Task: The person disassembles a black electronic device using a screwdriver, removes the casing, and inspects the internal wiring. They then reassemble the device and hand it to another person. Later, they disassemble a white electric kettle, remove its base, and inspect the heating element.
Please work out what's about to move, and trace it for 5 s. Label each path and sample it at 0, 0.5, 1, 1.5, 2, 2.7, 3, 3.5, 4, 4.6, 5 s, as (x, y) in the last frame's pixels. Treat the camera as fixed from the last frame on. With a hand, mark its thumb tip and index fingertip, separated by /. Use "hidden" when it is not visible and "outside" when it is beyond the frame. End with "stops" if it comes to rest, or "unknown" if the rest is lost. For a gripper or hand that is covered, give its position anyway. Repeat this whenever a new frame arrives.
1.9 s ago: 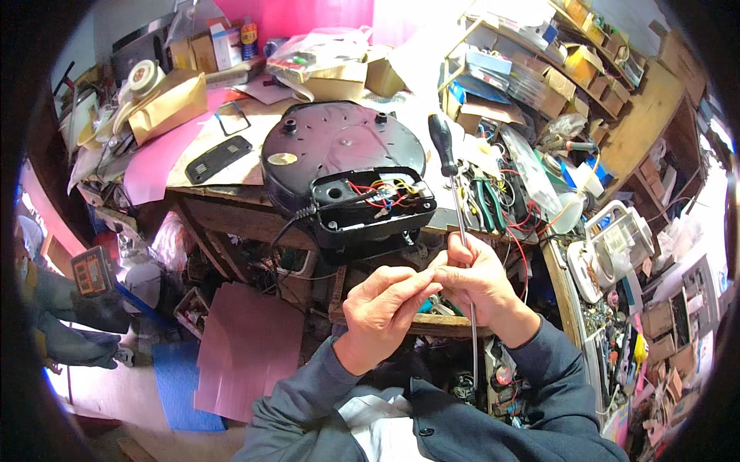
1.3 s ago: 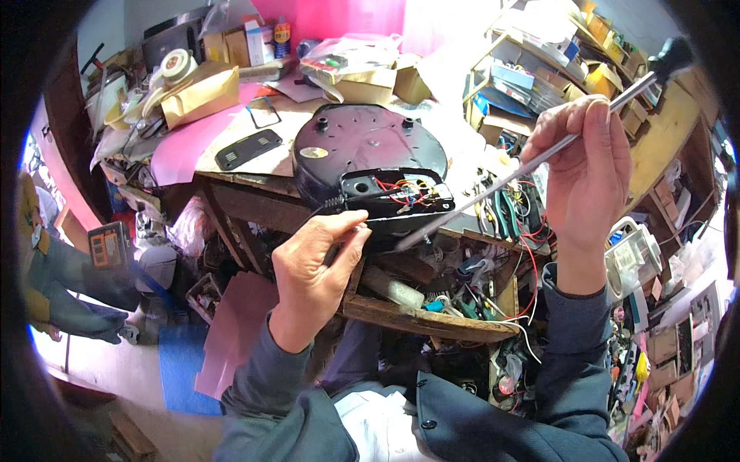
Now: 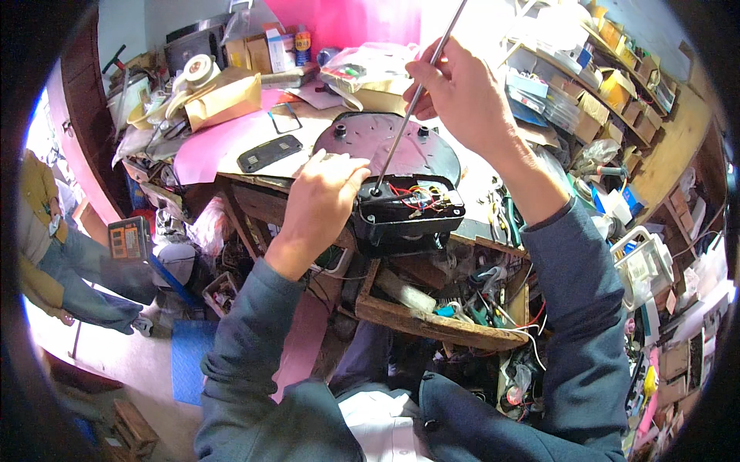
long screwdriver with black and yellow handle: (430, 64) (419, 73) (409, 84) (406, 80) (406, 70) (404, 87) (396, 87) (473, 85) (490, 93) (499, 98) (502, 101)
left hand: (367, 175)/(363, 163) (371, 265)/(373, 260) (372, 261)/(381, 262) (379, 262)/(388, 264) (379, 257)/(383, 254) (380, 256)/(387, 256) (375, 253)/(382, 263) (377, 256)/(384, 259) (374, 257)/(380, 263) (377, 259)/(381, 253) (374, 258)/(382, 265)
right hand: (408, 63)/(416, 66) (399, 66)/(406, 69) (387, 84)/(391, 79) (385, 89)/(386, 88) outside outside outside outside outside (531, 11)/outside (539, 17)/(546, 6)

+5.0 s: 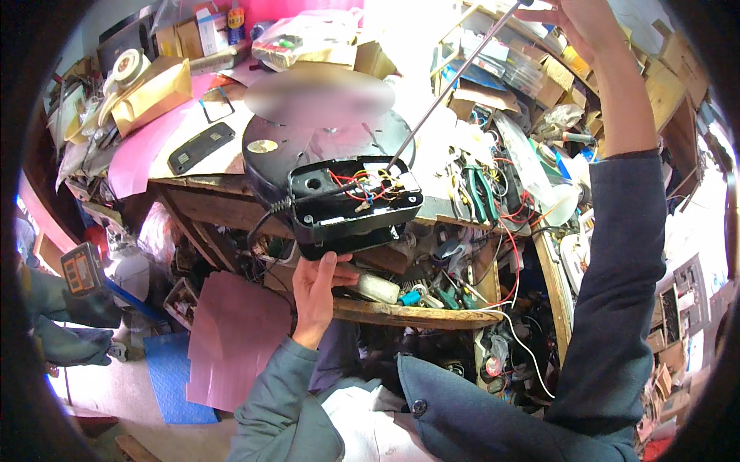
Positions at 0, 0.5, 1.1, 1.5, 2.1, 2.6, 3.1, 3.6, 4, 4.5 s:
long screwdriver with black and yellow handle: (467, 65) (467, 68) (467, 69) (465, 70) (456, 67) (453, 55) (421, 6) (433, 8) (427, 12) (403, 10)

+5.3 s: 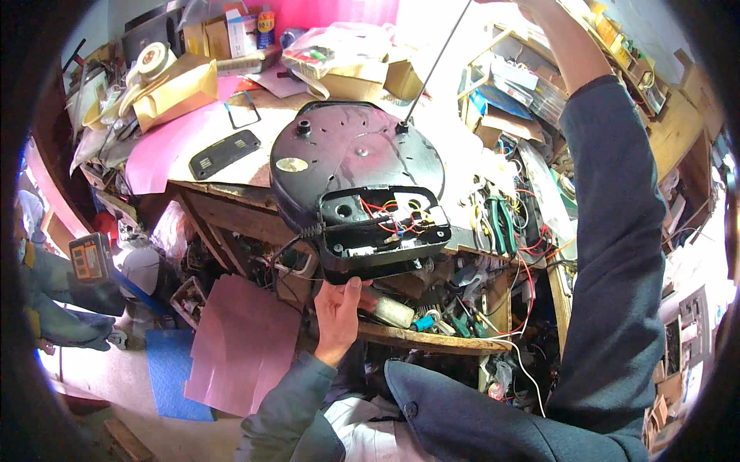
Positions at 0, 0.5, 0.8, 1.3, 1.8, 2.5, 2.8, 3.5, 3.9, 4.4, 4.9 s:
long screwdriver with black and yellow handle: (449, 40) (457, 40) (432, 43) (441, 40) (450, 29) (330, 31) (330, 30) (324, 36) (328, 38) (311, 38) (313, 37)
left hand: (355, 279)/(355, 270) (355, 278)/(356, 270) (350, 281)/(354, 276) (355, 277)/(359, 277) (351, 276)/(363, 279) (348, 277)/(366, 287) (352, 276)/(372, 287) (354, 275)/(369, 285) (352, 275)/(370, 284) (355, 275)/(373, 288) (359, 279)/(365, 280)

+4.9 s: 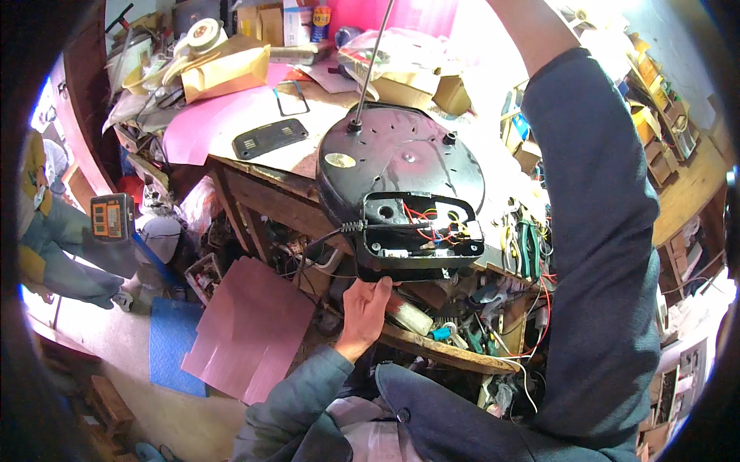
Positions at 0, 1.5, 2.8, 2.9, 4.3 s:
long screwdriver with black and yellow handle: (379, 39) (494, 224) hidden hidden hidden
black vented cover plate: (269, 139) (272, 133) (324, 126) (333, 130) (421, 219)
left hand: (387, 281)/(392, 283) (266, 149)/(248, 112) (294, 152)/(276, 96) (301, 160)/(287, 97) (400, 251)/(388, 171)
right hand: outside (488, 232)/(496, 225) (459, 213)/(452, 205) (455, 211)/(449, 203) (461, 253)/(460, 198)

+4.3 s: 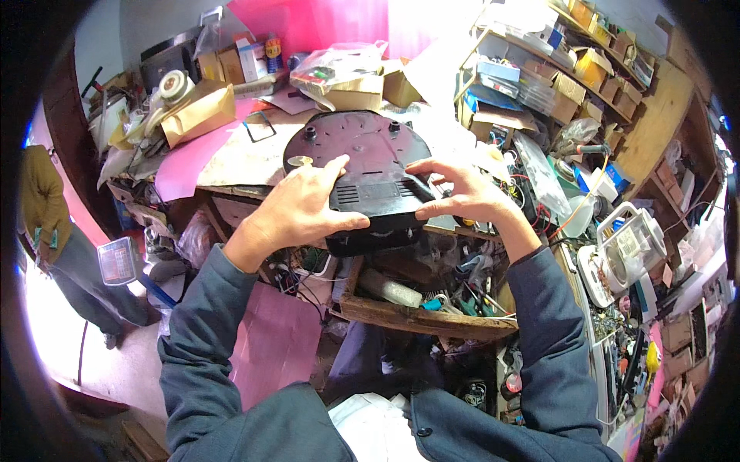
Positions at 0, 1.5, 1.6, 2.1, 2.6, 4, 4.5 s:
left hand: (359, 224)/(339, 162) (361, 230)/(342, 175) stops
right hand: (416, 216)/(407, 170) (419, 216)/(411, 176) (417, 190)/(412, 162) (457, 188)/(457, 189) (455, 182)/(459, 180) (434, 187)/(436, 186) (442, 197)/(439, 195)

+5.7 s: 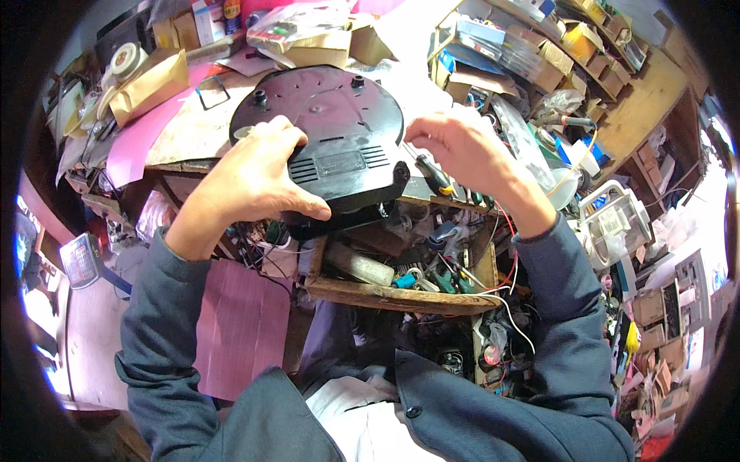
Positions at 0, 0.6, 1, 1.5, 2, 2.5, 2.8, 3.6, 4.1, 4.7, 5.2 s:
long screwdriver with black and yellow handle: (425, 166) (442, 124) (510, 30) (539, 39) (541, 45) (540, 51) (543, 53) (486, 53) (509, 63) stops
right hand: (428, 144)/(417, 139) (440, 128)/(449, 116) (556, 6)/(569, 8) unknown

